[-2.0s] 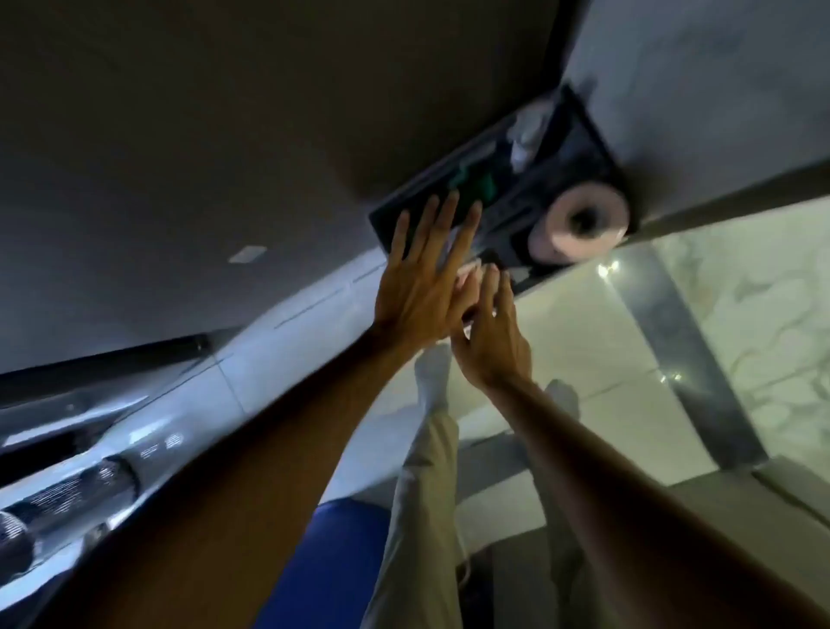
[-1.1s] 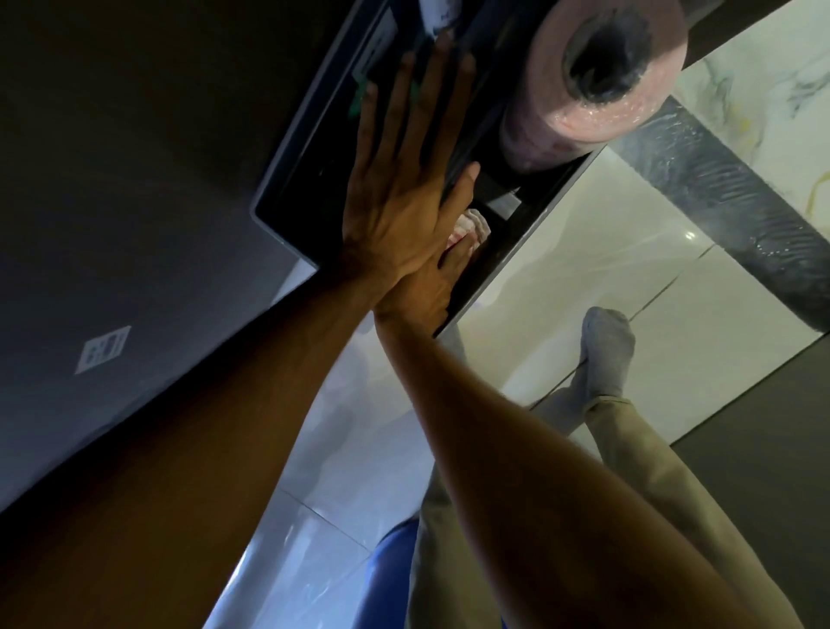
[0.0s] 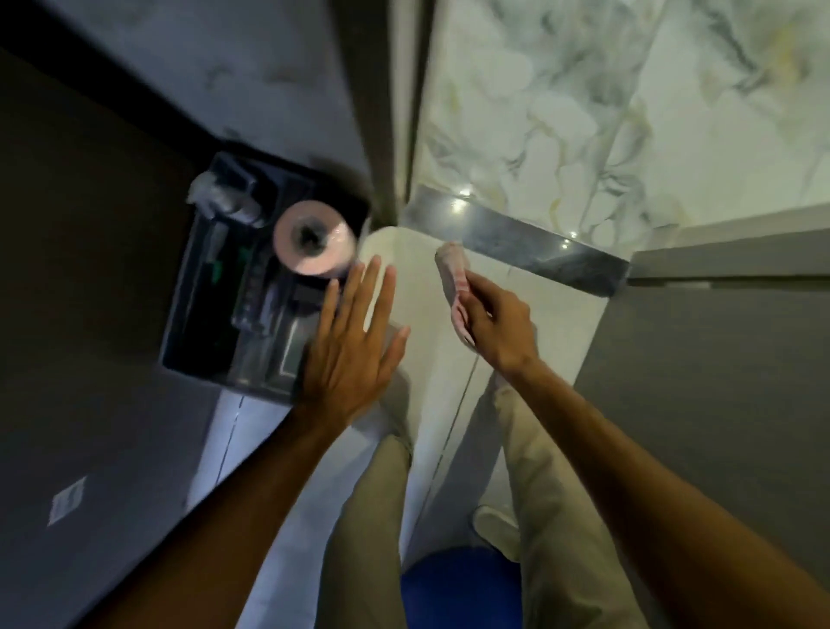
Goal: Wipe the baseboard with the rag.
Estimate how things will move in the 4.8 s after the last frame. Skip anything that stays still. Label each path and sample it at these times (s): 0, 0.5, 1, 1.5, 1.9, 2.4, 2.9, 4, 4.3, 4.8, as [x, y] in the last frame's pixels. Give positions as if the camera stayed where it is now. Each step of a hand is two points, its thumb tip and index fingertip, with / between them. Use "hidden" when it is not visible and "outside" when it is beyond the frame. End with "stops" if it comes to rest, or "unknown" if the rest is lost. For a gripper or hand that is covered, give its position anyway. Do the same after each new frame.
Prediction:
pink and white striped rag: [456, 293] [524, 244] [476, 228] [475, 233] [424, 208] [418, 226] [430, 228] [471, 209] [500, 243] [529, 231]
left hand: [401, 321]/[382, 269] [493, 289]/[470, 258] [449, 278]/[439, 253] [446, 277]/[437, 252] [428, 281]/[409, 262] [429, 280]/[405, 264] [433, 282]/[413, 261] [449, 273]/[435, 251] [454, 282]/[446, 257] [477, 287]/[472, 261]
right hand: [467, 297]/[465, 277] [520, 251]/[519, 239] [470, 243]/[476, 223] [467, 247]/[475, 225] [425, 234]/[426, 209] [417, 246]/[413, 221] [433, 248]/[430, 223] [462, 218]/[474, 195] [490, 249]/[502, 227] [518, 233]/[537, 215]

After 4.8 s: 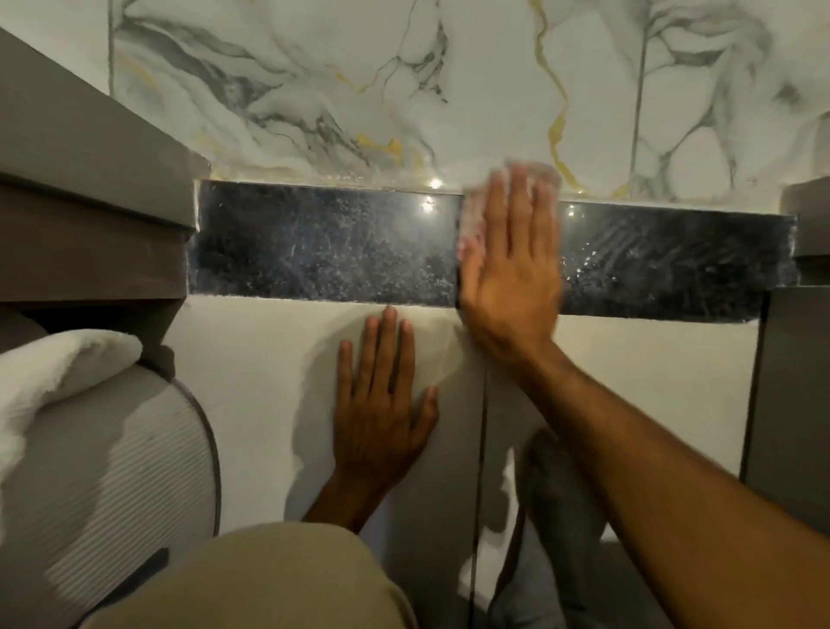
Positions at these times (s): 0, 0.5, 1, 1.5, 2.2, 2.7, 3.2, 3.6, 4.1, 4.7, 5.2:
pink and white striped rag: [503, 217] [541, 227] [560, 260] [690, 283] [688, 256] [709, 283] [542, 298] [367, 258] [235, 293] [274, 281] [254, 235]
left hand: [422, 381]/[392, 325] [465, 375]/[444, 315] [494, 372]/[477, 311] [512, 371]/[501, 307] [510, 371]/[499, 305] [511, 372]/[500, 307] [475, 388]/[460, 326] [384, 391]/[348, 342] [331, 402]/[281, 365] [325, 408]/[264, 380] [330, 415]/[270, 385]
right hand: [476, 230]/[514, 170] [512, 266]/[538, 209] [550, 295]/[566, 238] [670, 293]/[705, 249] [657, 265]/[711, 219] [661, 294]/[737, 261] [537, 335]/[530, 280] [362, 296]/[362, 235] [266, 339]/[229, 282] [275, 312]/[245, 244] [239, 275]/[242, 200]

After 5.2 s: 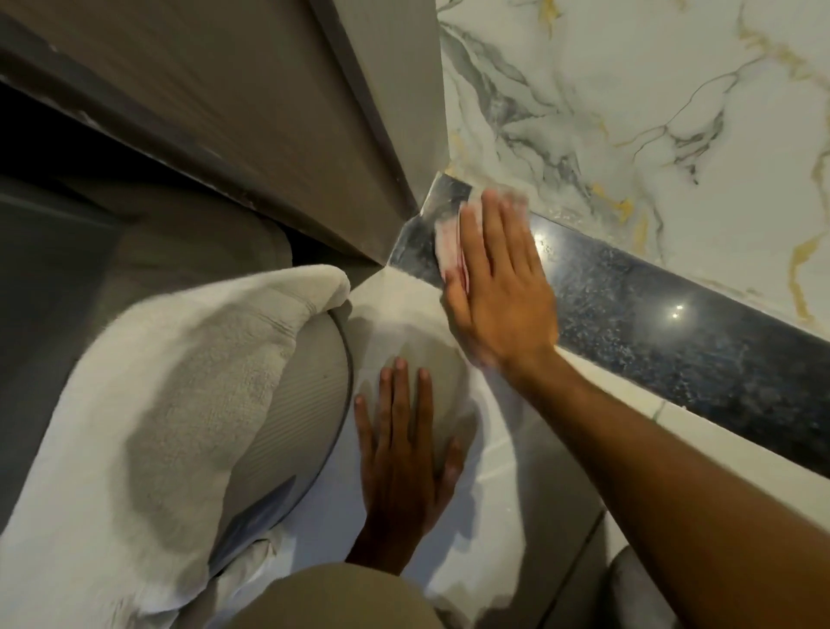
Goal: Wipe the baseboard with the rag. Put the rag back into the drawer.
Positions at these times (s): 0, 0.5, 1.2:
pink and white striped rag: [472, 239] [531, 366] hidden
left hand: [454, 424]/[412, 372] [439, 438]/[402, 371] unknown
right hand: [445, 268]/[474, 204] [541, 404]/[534, 340] unknown

